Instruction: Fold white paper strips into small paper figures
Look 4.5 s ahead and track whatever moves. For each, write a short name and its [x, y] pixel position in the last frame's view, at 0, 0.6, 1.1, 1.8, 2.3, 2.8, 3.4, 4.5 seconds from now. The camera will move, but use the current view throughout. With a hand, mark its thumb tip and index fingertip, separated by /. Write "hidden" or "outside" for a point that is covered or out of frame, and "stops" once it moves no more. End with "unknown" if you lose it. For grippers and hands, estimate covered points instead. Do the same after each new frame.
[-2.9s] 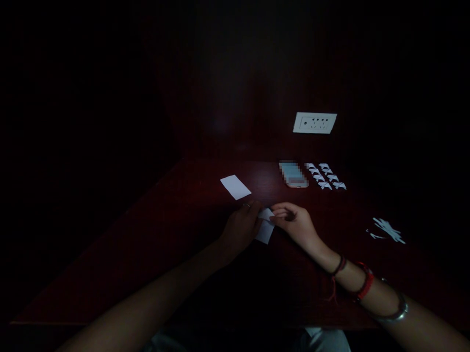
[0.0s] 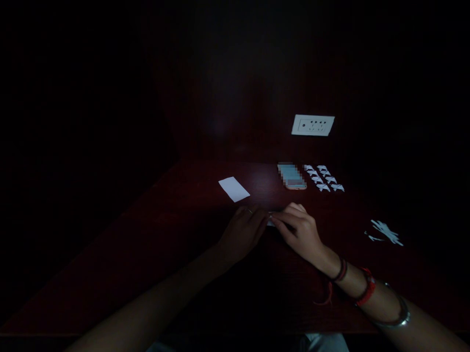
white folded paper piece: [270, 221] [272, 222] [266, 228] [266, 235] [270, 236] [273, 235] [265, 237] [268, 240]
right hand: [275, 220]/[268, 220] [278, 217]/[273, 219] [276, 217]/[271, 210] [274, 220]/[270, 219] [277, 216]/[273, 220] [279, 215]/[276, 219] [275, 222]/[269, 224] [272, 225]/[271, 227]

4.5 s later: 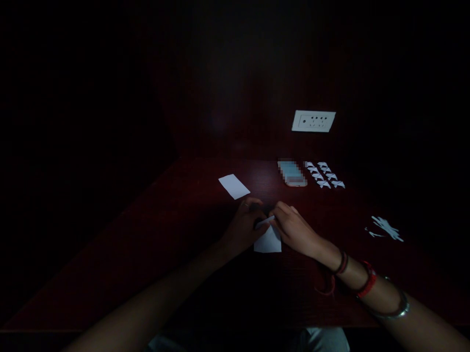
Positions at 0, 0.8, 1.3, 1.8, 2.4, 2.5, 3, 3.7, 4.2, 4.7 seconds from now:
white folded paper piece: [268, 236] [266, 235] [268, 232] [272, 227] [276, 223] [275, 222] [272, 225] [275, 226] stops
left hand: [268, 224]/[267, 222] [266, 222]/[266, 222] [265, 219]/[268, 218] [264, 218]/[260, 222] [267, 235]/[271, 233] [267, 235]/[271, 234] [263, 229]/[268, 228] [265, 229]/[269, 206] [265, 229]/[272, 208] [266, 230]/[275, 209]
right hand: [273, 221]/[272, 223] [276, 220]/[274, 221] [277, 220]/[275, 222] [278, 215]/[278, 213] [282, 226]/[276, 219] [282, 227]/[275, 219] [282, 219]/[278, 205] [282, 220]/[280, 200] [280, 216]/[282, 197] [283, 221]/[279, 201]

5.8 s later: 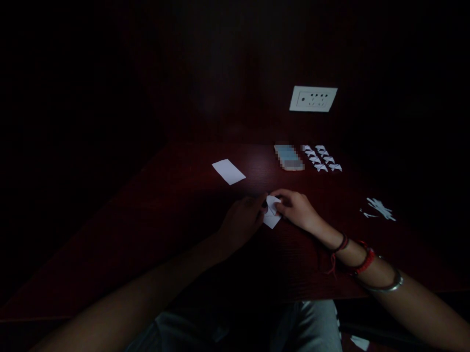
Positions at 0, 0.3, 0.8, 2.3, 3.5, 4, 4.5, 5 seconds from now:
white folded paper piece: [272, 212] [271, 214] [270, 219] [267, 202] [268, 209] [264, 212] [265, 216] [267, 218]
left hand: [263, 214]/[269, 196] [265, 211]/[267, 198] [265, 212]/[268, 215] [263, 203]/[265, 198] [264, 209]/[269, 206] [266, 207]/[267, 208] [266, 213]/[264, 213] [269, 213]/[267, 213]
right hand: [278, 205]/[269, 198] [276, 208]/[269, 205] [273, 211]/[269, 211] [274, 203]/[268, 205] [275, 204]/[274, 202] [272, 207]/[270, 202] [271, 208]/[268, 208] [272, 206]/[268, 205]

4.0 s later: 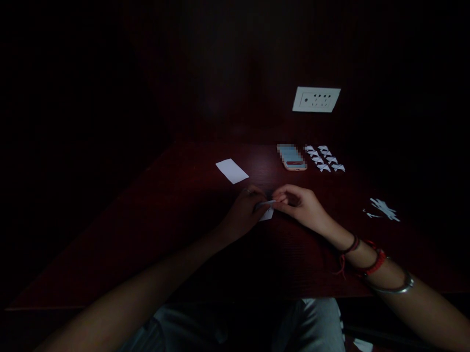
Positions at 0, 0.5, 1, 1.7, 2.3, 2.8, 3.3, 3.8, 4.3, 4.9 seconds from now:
white folded paper piece: [267, 209] [268, 214] [271, 215] [268, 206] [269, 206] [271, 200] [270, 203] [272, 205] [272, 210] [267, 206]
left hand: [270, 205]/[271, 206] [270, 211]/[267, 211] [272, 211]/[271, 210] [268, 204]/[265, 199] [269, 205]/[266, 198] [271, 205]/[267, 196] [266, 199]/[270, 200] [269, 202]/[272, 201] [267, 203]/[269, 206] [263, 202]/[264, 203]

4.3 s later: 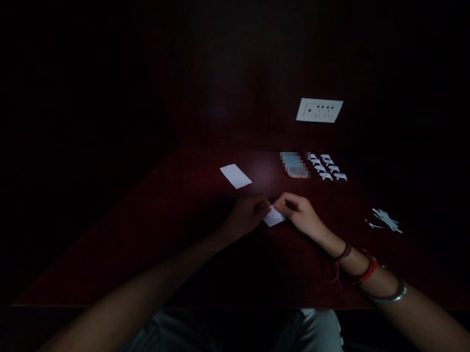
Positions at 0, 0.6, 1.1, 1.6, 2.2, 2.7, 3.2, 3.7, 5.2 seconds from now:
left hand: [270, 209]/[272, 212] [265, 208]/[267, 208] [266, 221]/[272, 218] [266, 223]/[274, 217] [257, 221]/[268, 215] [251, 224]/[265, 218] [249, 225]/[265, 217] [249, 227]/[268, 219] [248, 233]/[265, 222]
right hand: [278, 206]/[277, 210] [277, 209]/[274, 209] [281, 210]/[274, 212] [280, 221]/[271, 216] [279, 223]/[268, 216] [277, 223]/[267, 216] [279, 223]/[269, 218] [279, 219]/[270, 217] [278, 222]/[267, 214]

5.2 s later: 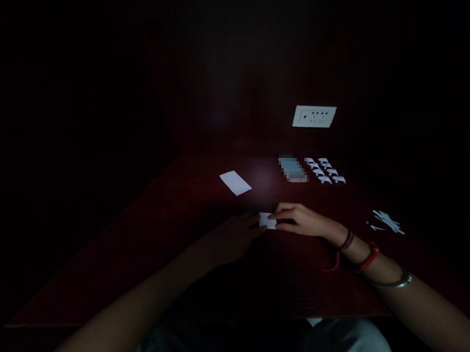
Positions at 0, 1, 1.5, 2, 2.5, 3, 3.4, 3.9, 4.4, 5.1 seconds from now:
left hand: [251, 240]/[268, 228] [261, 238]/[266, 229] [262, 244]/[271, 225] [260, 244]/[272, 225] [262, 246]/[271, 224] [264, 241]/[273, 222] [265, 241]/[273, 221] [266, 240]/[273, 221] [265, 240]/[273, 223] [266, 232]/[272, 223]
right hand: [280, 228]/[268, 220] [281, 230]/[271, 221] [281, 228]/[273, 226] [282, 228]/[272, 223] [279, 222]/[275, 222] [276, 212]/[275, 216] [276, 214]/[277, 216] [279, 215]/[275, 216] [282, 224]/[272, 225] [282, 225]/[274, 225]

